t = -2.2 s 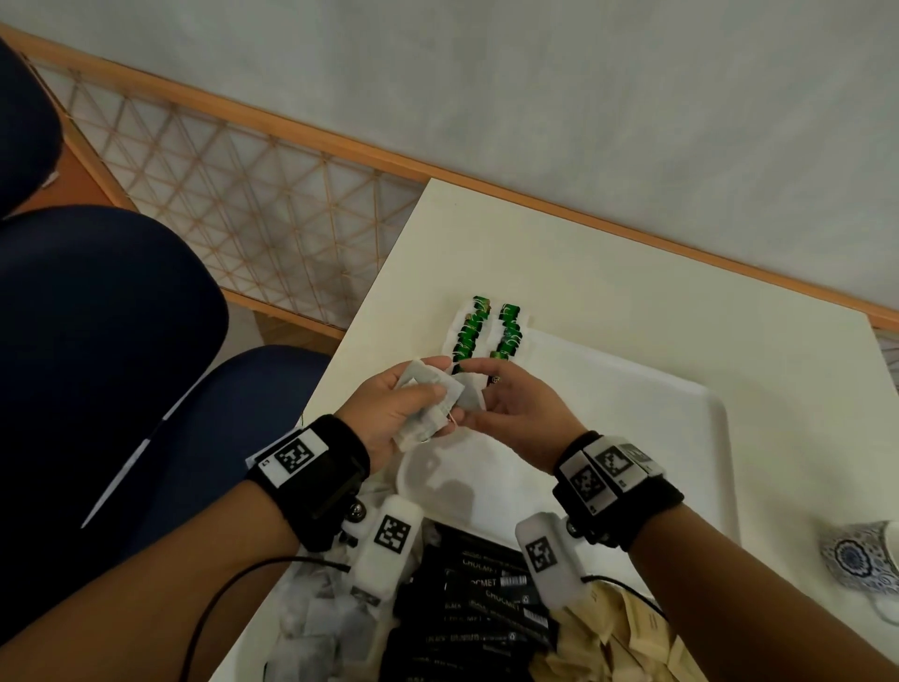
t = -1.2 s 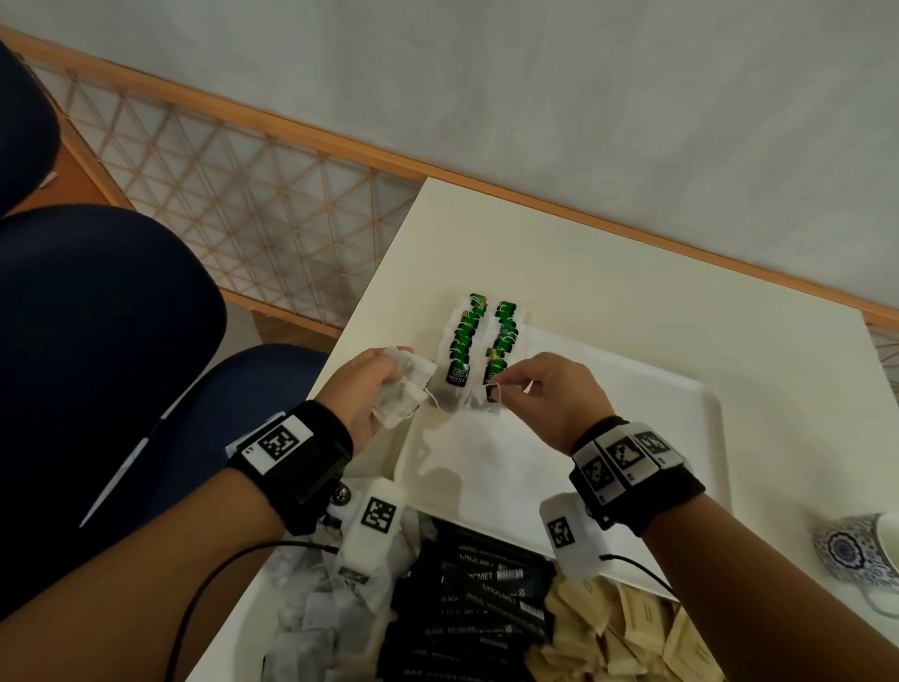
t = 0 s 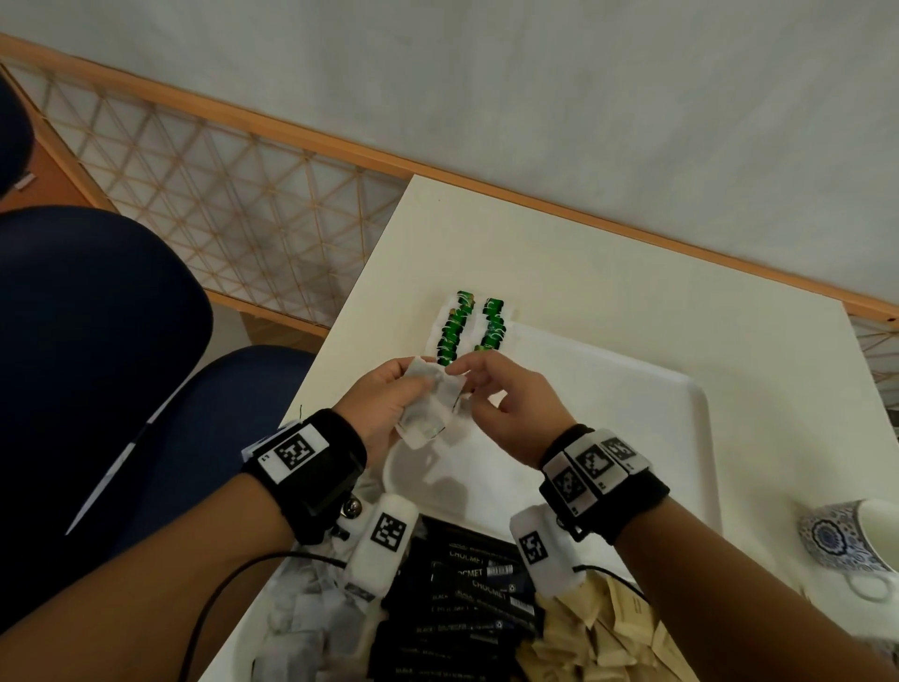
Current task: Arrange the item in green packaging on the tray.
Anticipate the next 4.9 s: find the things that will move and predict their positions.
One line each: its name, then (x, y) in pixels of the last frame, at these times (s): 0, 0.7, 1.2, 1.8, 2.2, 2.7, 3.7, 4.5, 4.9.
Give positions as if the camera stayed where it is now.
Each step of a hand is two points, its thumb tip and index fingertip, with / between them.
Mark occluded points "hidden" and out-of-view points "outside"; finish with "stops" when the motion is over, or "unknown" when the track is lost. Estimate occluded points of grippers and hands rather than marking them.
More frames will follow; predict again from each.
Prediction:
small bunch of green-tagged tea bags: (427, 401) (385, 408) (359, 372) (405, 397) hidden hidden hidden hidden hidden
tea bag with green tag: hidden (465, 379) (430, 395) (434, 390) (438, 386) (438, 386) hidden hidden hidden
tea bag with green tag: hidden hidden hidden (419, 404) (473, 397) (474, 403) hidden hidden (475, 403)
tea bag with green tag: hidden hidden hidden hidden (404, 374) (411, 383) (444, 401) (434, 398) (433, 400)
left hand: (435, 379)/(442, 368) (393, 375)/(393, 364) (344, 368)/(346, 334) (406, 383)/(414, 356) (407, 399)/(407, 355) (408, 369)/(414, 354) (444, 408)/(446, 413) (382, 409)/(383, 404) outside
right hand: (473, 399)/(449, 374) (475, 363)/(457, 350) (442, 387)/(420, 371) (437, 400)/(416, 377) (484, 386)/(479, 383) (486, 389)/(482, 387) (454, 384)/(450, 379) (451, 382)/(446, 383) (422, 516)/(413, 518)

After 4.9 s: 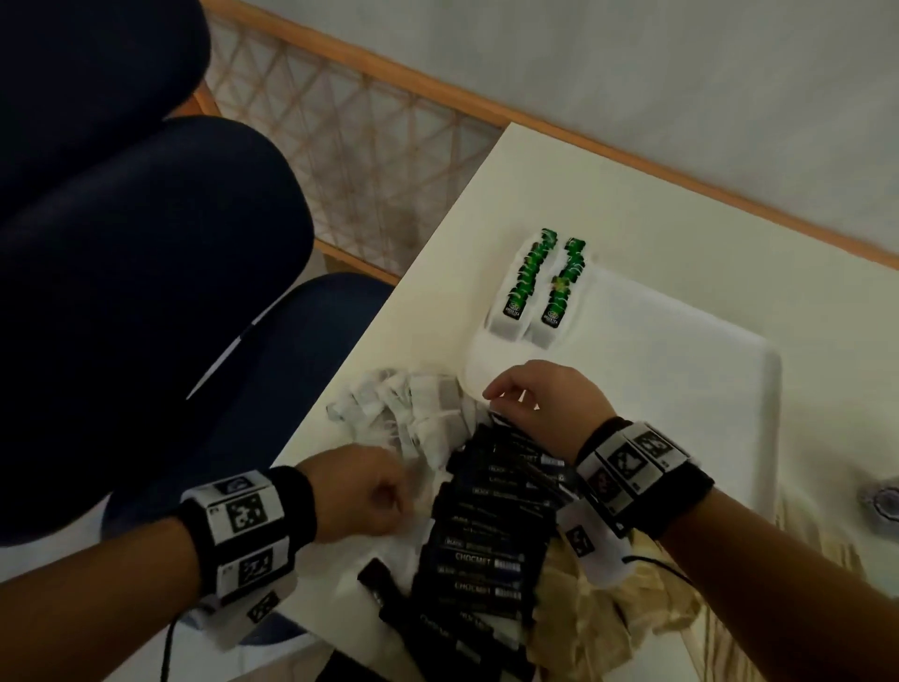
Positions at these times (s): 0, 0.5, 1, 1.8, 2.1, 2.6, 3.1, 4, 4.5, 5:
large bunch of green-tagged tea bags: (419, 408) (419, 408) (420, 413) (422, 403) (439, 394) (435, 409) (432, 397) (449, 375) (458, 380) (457, 370)
left hand: (402, 519)/(411, 512) (420, 529)/(423, 498) (402, 428)/(394, 406) (413, 409)/(417, 387) (439, 408)/(452, 352) (427, 406)/(427, 395) (431, 402)/(433, 388) (478, 400)/(459, 363) (478, 380)/(482, 358) (488, 364)/(486, 346)
right hand: (493, 397)/(484, 398) (486, 427)/(476, 427) (453, 416)/(443, 394) (452, 411)/(435, 396) (466, 380)/(452, 375) (473, 407)/(455, 369) (451, 378)/(442, 344) (466, 373)/(459, 333) (502, 379)/(503, 357) (523, 360)/(521, 350)

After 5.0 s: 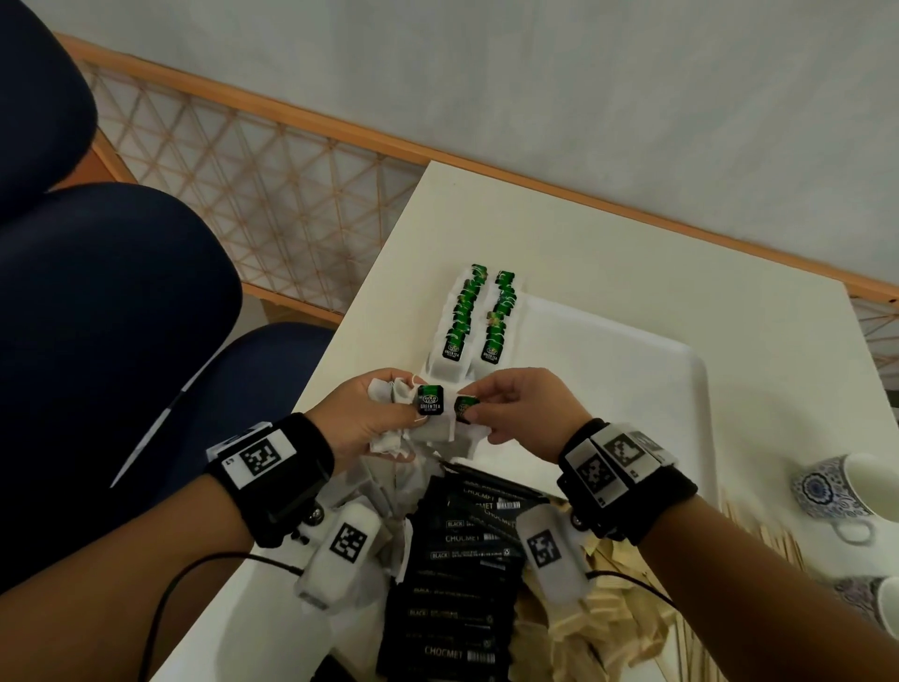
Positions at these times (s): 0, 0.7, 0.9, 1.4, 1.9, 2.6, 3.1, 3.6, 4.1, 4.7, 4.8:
large bunch of green-tagged tea bags: (405, 419) (366, 411) (358, 405) (387, 395) (387, 387) (383, 389) (385, 393) (387, 395) stops
tea bag with green tag: (466, 418) (452, 373) (446, 374) (448, 369) stops
tea bag with green tag: hidden hidden hidden (447, 390) (482, 395) (471, 403) (463, 409) (477, 395) (508, 380) (488, 372) (491, 372)
left hand: (431, 418)/(426, 399) (376, 411)/(381, 393) (378, 404)/(376, 387) (406, 396)/(406, 375) (406, 390)/(409, 366) (401, 388)/(399, 367) (407, 397)/(399, 373) (403, 392)/(402, 376) stops
right hand: (465, 409)/(461, 401) (466, 358)/(453, 355) (459, 356)/(445, 355) (438, 406)/(405, 365) (467, 391)/(464, 394) (515, 364)/(485, 356) (451, 424)/(463, 403) (485, 405)/(491, 410) (518, 372)/(523, 373) (499, 351)/(488, 353) (502, 350)/(491, 351)

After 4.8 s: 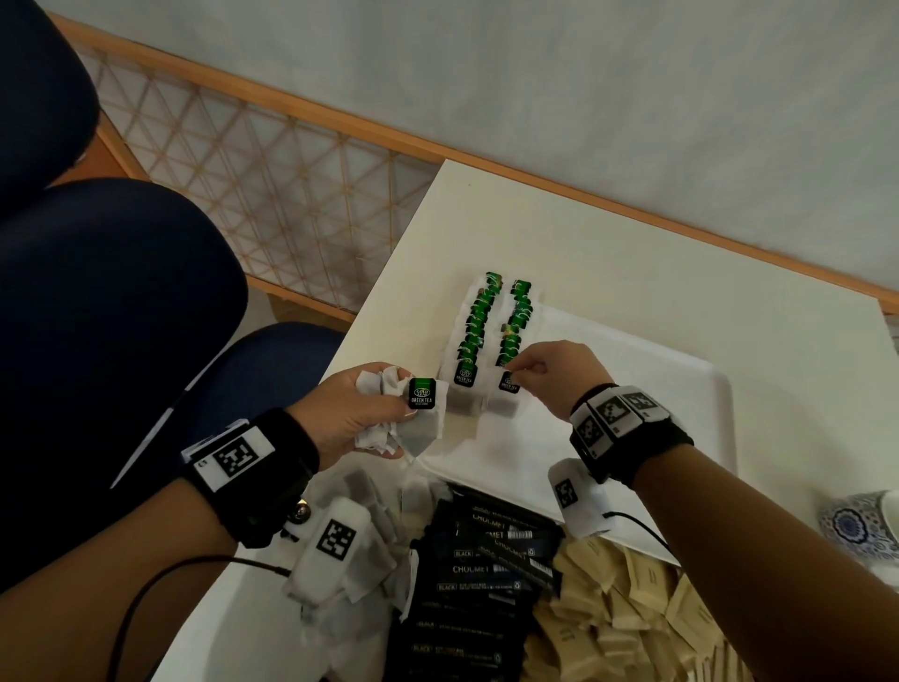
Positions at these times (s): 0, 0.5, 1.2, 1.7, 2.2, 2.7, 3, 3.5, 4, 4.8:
large bunch of green-tagged tea bags: (400, 412) (419, 422) (412, 426) (371, 391) (393, 399) (414, 404) (406, 400) (441, 418) (422, 406) (395, 405)
tea bag with green tag: hidden (451, 412) (462, 396) (458, 414) (457, 389) stops
tea bag with green tag: hidden hidden hidden hidden hidden (459, 423) (479, 411) (467, 424) (470, 419) (460, 421)
left hand: (415, 409)/(415, 392) (465, 410)/(452, 396) (442, 412)/(449, 400) (386, 376)/(390, 361) (409, 383)/(417, 372) (441, 393)/(451, 381) (424, 383)/(430, 370) (463, 419)/(481, 394) (446, 401)/(455, 375) (424, 405)/(428, 381)
right hand: (517, 367)/(505, 367) (457, 386)/(455, 367) (476, 392)/(462, 368) (464, 401)/(458, 399) (463, 376)/(470, 366) (471, 427)/(459, 387) (490, 398)/(485, 397) (474, 395)/(464, 389) (517, 380)/(494, 369) (466, 411)/(450, 403)

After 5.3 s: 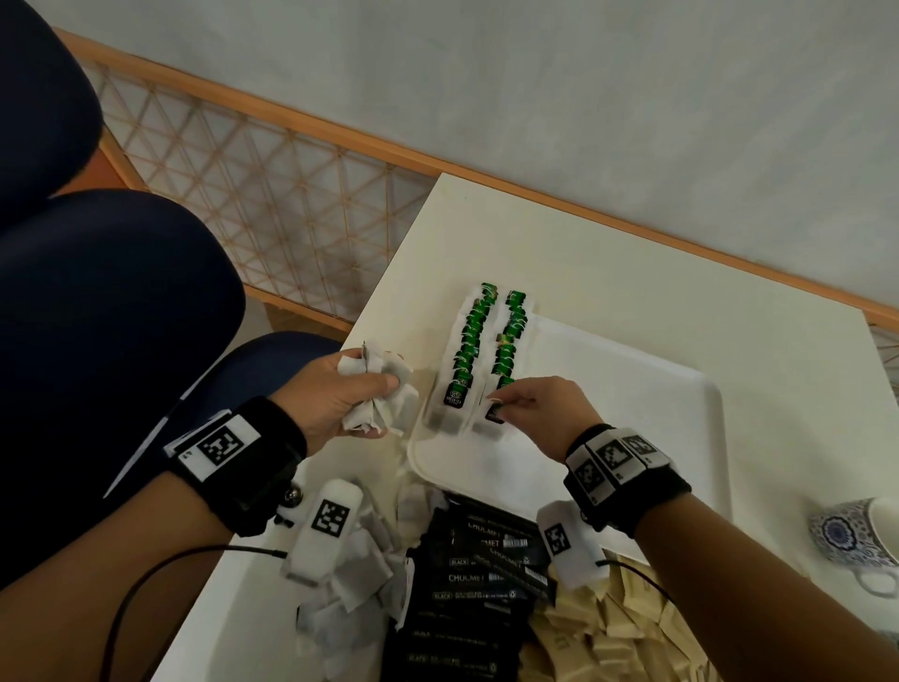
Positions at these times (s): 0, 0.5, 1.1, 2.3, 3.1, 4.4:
large bunch of green-tagged tea bags: (377, 392) (409, 411) (429, 434) (376, 394) (428, 414) (363, 386)
tea bag with green tag: (492, 419) (495, 406) hidden (500, 397) hidden hidden
tea bag with green tag: hidden hidden (460, 415) (487, 440) hidden hidden
left hand: (397, 381)/(403, 367) (435, 408)/(436, 389) (467, 444)/(459, 410) (400, 382)/(402, 361) (465, 400)/(465, 381) (359, 405)/(380, 366)
right hand: (503, 405)/(489, 399) (500, 379)/(490, 365) (471, 401)/(455, 394) (495, 426)/(477, 420) (461, 424)/(456, 366) (449, 395)/(436, 388)

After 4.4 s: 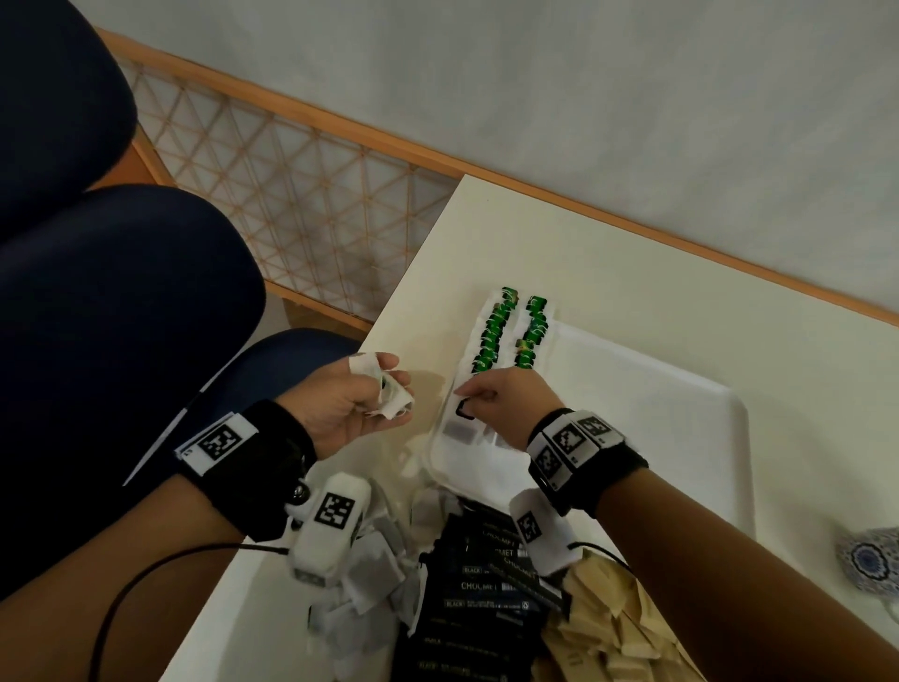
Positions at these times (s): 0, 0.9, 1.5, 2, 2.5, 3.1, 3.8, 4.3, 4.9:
large bunch of green-tagged tea bags: (382, 388) (458, 427) (448, 397) (407, 361) hidden hidden hidden hidden hidden
tea bag with green tag: hidden (504, 409) (508, 421) (503, 441) (510, 434) hidden hidden hidden hidden
tea bag with green tag: hidden hidden hidden hidden (477, 414) (476, 446) hidden hidden hidden
tea bag with green tag: hidden hidden hidden hidden hidden (390, 389) (435, 397) (494, 413) (488, 412)
left hand: (376, 407)/(399, 368) (468, 408)/(496, 401) (456, 374)/(458, 385) (414, 345)/(415, 343) (472, 402)/(466, 400) (388, 401)/(412, 367) (425, 382)/(446, 372) (471, 426)/(488, 388) (486, 419)/(502, 412)
right hand: (467, 400)/(454, 393) (514, 397)/(515, 402) (511, 407)/(510, 408) (511, 428)/(522, 431) (525, 387)/(524, 386) (480, 426)/(463, 421) (452, 414)/(436, 367) (515, 407)/(489, 380) (507, 400)/(509, 398)

